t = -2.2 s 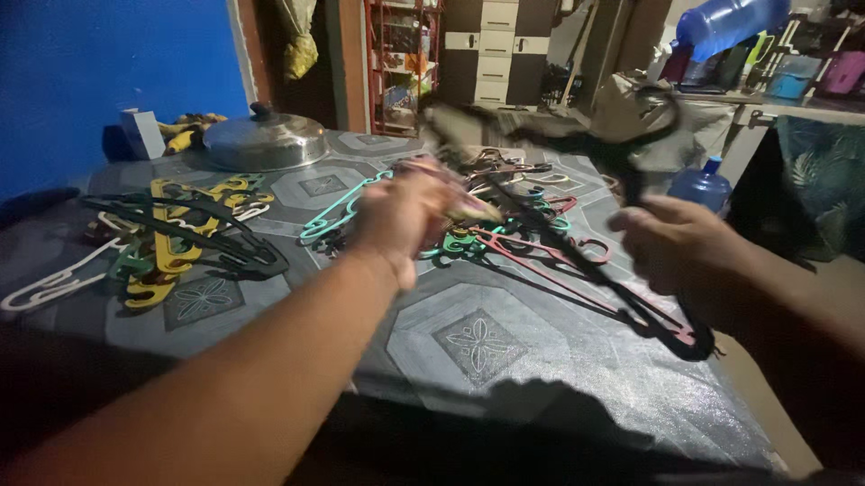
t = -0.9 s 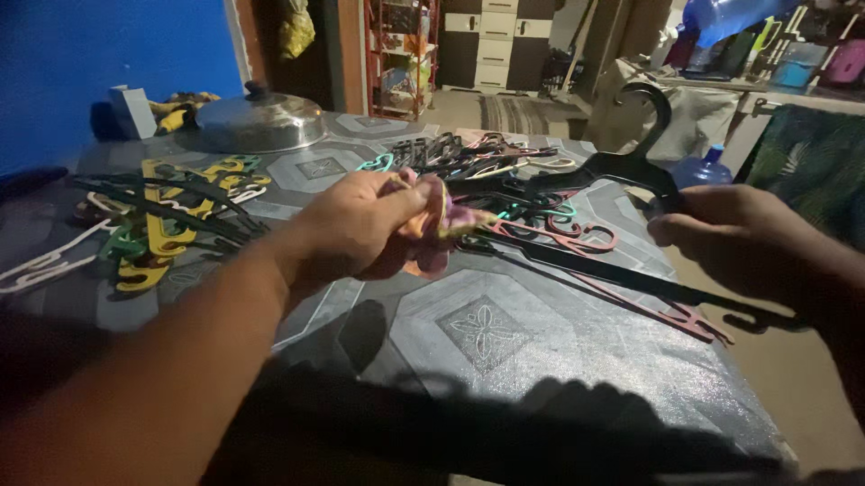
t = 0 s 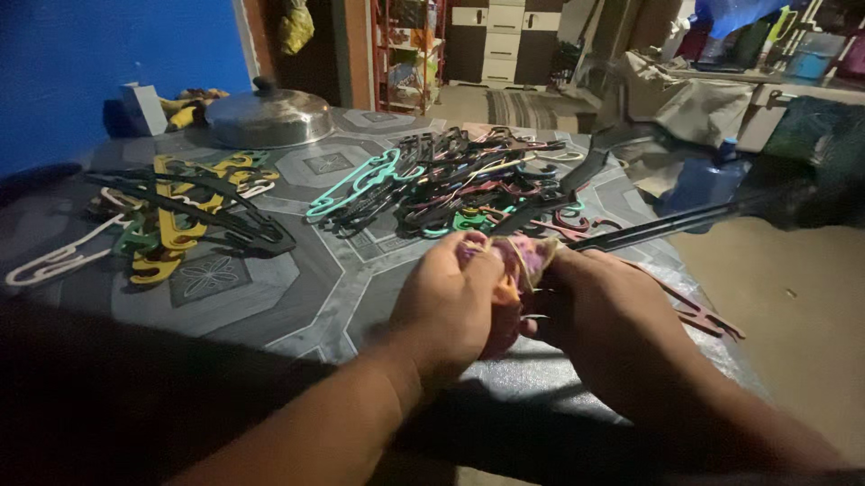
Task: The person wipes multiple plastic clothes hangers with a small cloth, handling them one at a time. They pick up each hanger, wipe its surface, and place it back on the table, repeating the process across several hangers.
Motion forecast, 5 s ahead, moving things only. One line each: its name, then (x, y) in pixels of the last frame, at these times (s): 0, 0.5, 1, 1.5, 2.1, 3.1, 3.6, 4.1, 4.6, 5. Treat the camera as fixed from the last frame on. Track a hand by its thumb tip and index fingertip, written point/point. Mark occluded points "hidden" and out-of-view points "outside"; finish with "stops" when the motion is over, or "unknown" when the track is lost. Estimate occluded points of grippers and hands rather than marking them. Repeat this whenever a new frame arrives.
black plastic hanger: (635, 189) (645, 168) (601, 156) (551, 172) (614, 143) (535, 192) (543, 173) (550, 180) (557, 155) (587, 132)
small pink patterned cloth: (507, 277) (508, 280) (503, 299) (493, 217) (538, 263) (486, 193) (512, 196) (489, 148) (500, 119) (545, 168)
left hand: (488, 257)/(494, 269) (518, 264)/(520, 272) (520, 268)/(516, 290) (493, 190)/(499, 218) (534, 261)/(543, 259) (489, 178)/(496, 182) (507, 193)/(506, 204) (497, 149)/(500, 159) (502, 113)/(501, 120) (539, 157)/(537, 168)
right hand: (530, 287)/(511, 280) (538, 291)/(544, 254) (560, 250)/(532, 258) (521, 281)/(501, 295) (585, 226)/(562, 217) (540, 267)/(525, 268) (551, 238)/(538, 257) (539, 249)/(538, 280) (575, 192)/(565, 207) (595, 167)/(584, 180)

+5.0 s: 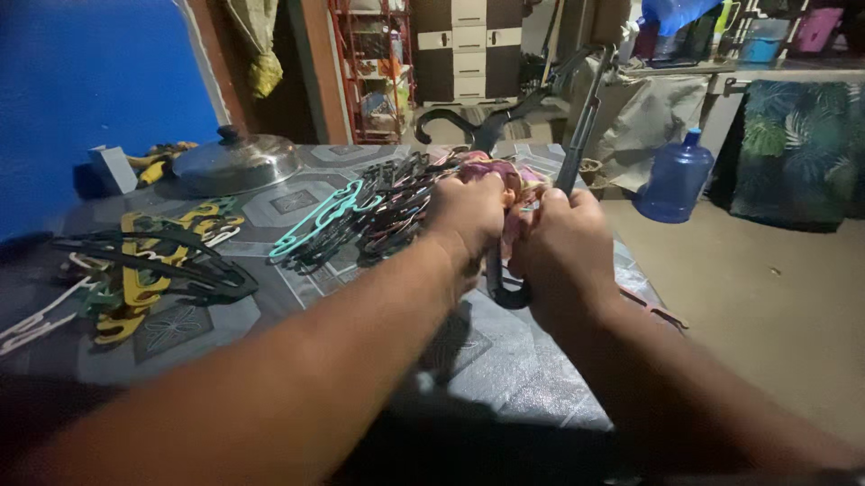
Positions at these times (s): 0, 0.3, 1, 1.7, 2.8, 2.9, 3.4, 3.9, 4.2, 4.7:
black plastic hanger: (530, 155) (523, 158) (528, 198) (544, 174) (518, 220) (518, 224) (512, 236) (513, 239) stops
small pink patterned cloth: (503, 189) (479, 169) (446, 203) (436, 178) (425, 230) (421, 235) (419, 235) (418, 238) (421, 237) (415, 243)
left hand: (495, 180)/(496, 189) (490, 160)/(493, 166) (450, 182)/(453, 198) (420, 140)/(442, 148) (410, 188)/(421, 204) (400, 188)/(412, 210) (408, 200)/(433, 214) (408, 205)/(434, 216) (410, 214)/(436, 223) (419, 213)/(430, 223)
right hand: (541, 188)/(533, 201) (533, 195)/(522, 203) (555, 226)/(541, 229) (576, 215)/(559, 216) (549, 243)/(546, 259) (545, 248)/(546, 269) (537, 259)/(539, 273) (534, 261)/(540, 280) stops

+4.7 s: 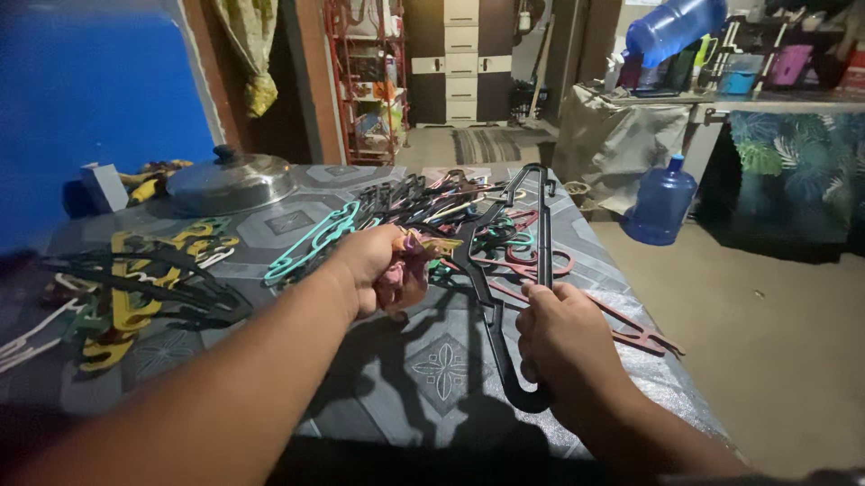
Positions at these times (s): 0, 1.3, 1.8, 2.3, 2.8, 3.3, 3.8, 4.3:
black plastic hanger: (507, 267) (529, 253) (546, 249) (502, 253) (492, 270) (490, 268) (493, 273) (502, 268)
small pink patterned cloth: (408, 267) (414, 265) (427, 265) (424, 244) (399, 286) (395, 286) (401, 287) (412, 271)
left hand: (411, 237)/(422, 247) (408, 227)/(423, 237) (424, 241)/(435, 251) (425, 240)/(440, 232) (415, 257)/(427, 258) (415, 255)/(422, 255) (412, 258)/(421, 265) (428, 249)/(439, 246)
right hand: (526, 282)/(531, 304) (556, 278)/(551, 289) (573, 273)/(567, 285) (547, 261)/(537, 277) (542, 273)/(541, 293) (541, 272)/(543, 295) (540, 280)/(546, 299) (548, 272)/(535, 289)

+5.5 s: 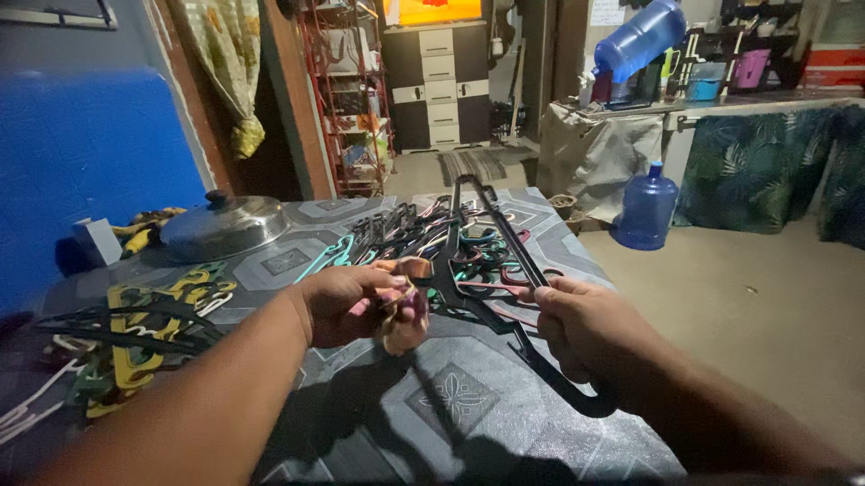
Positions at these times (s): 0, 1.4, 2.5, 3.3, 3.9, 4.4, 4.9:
black plastic hanger: (489, 283) (494, 266) (501, 275) (507, 273) (514, 273) (503, 304) (517, 316)
small pink patterned cloth: (403, 308) (398, 286) (393, 288) (410, 252) (451, 287) (431, 282) (404, 289)
left hand: (403, 280)/(418, 270) (392, 245)/(396, 243) (398, 250)/(399, 249) (412, 234)/(422, 241) (460, 278)/(462, 284) (431, 258)/(439, 260) (404, 257)/(410, 269)
right hand: (535, 286)/(522, 304) (538, 278)/(522, 290) (547, 277)/(525, 289) (563, 274)/(547, 290) (465, 324)/(477, 311) (471, 354)/(501, 352) (512, 351)/(536, 365)

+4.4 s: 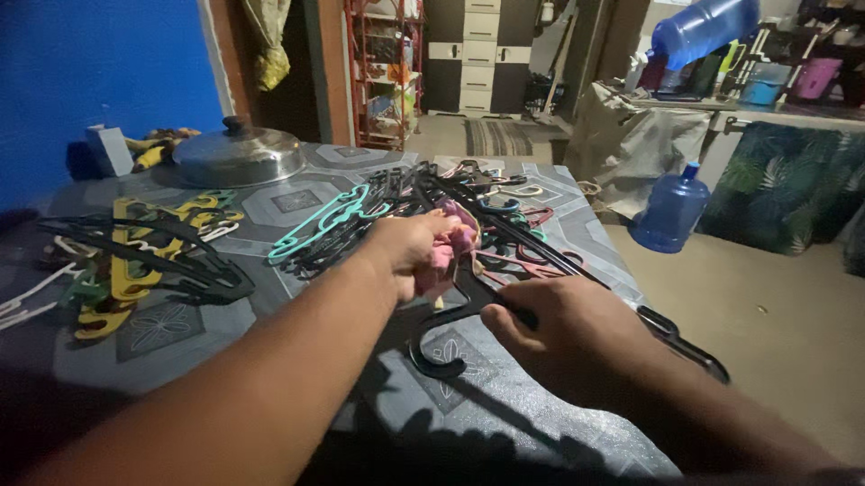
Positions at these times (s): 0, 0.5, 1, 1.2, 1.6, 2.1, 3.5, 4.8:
black plastic hanger: (527, 277) (539, 292) (539, 291) (542, 305) (556, 323) (574, 282) (565, 274) (578, 233)
small pink patterned cloth: (450, 246) (423, 247) (435, 241) (415, 235) (427, 248) (419, 173) (460, 161) (521, 243)
left hand: (454, 221)/(462, 224) (428, 214)/(432, 227) (441, 213)/(450, 222) (426, 207)/(429, 218) (437, 224)/(437, 231) (422, 146)/(439, 150) (453, 141)/(467, 150) (521, 242)/(533, 245)
right hand: (486, 322)/(515, 326) (529, 326)/(549, 345) (505, 336)/(540, 343) (530, 354)/(558, 360) (505, 387)/(482, 293) (573, 219)/(539, 217) (596, 187)/(607, 234) (646, 161)/(640, 166)

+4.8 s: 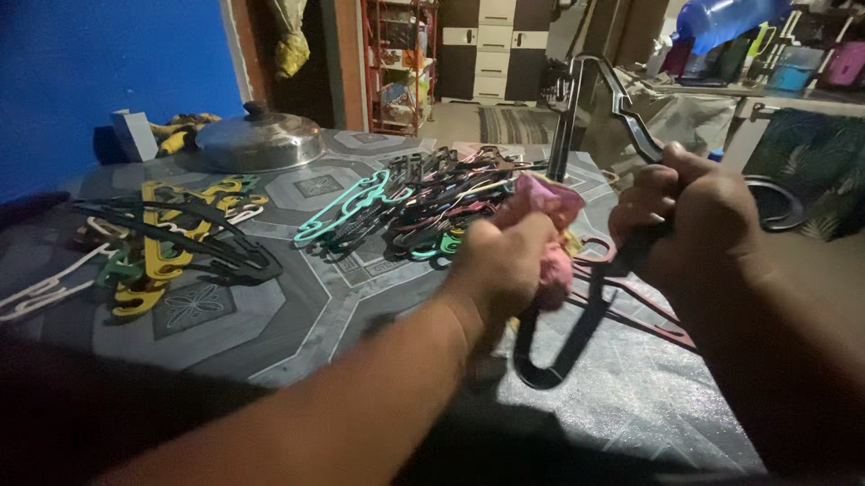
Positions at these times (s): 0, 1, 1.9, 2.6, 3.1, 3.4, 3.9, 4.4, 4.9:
black plastic hanger: (601, 223) (589, 234) (540, 167) (555, 156) (554, 154) (537, 170) (579, 140) (577, 167) (596, 166)
small pink patterned cloth: (545, 232) (548, 268) (456, 209) (525, 238) (528, 239) (500, 222) (536, 238) (480, 215) (422, 138)
left hand: (545, 231)/(557, 234) (559, 266)/(562, 286) (462, 183)/(485, 208) (553, 244)/(553, 247) (542, 258)/(545, 252) (525, 214)/(521, 226) (552, 237)/(559, 243) (479, 234)/(496, 232) (437, 123)/(453, 146)
right hand: (675, 150)/(669, 155) (638, 147)/(633, 153) (564, 227)/(547, 252) (573, 226)/(544, 253) (578, 225)/(544, 252) (534, 259)/(535, 270) (601, 214)/(556, 247) (665, 156)/(687, 113) (625, 182)/(615, 215)

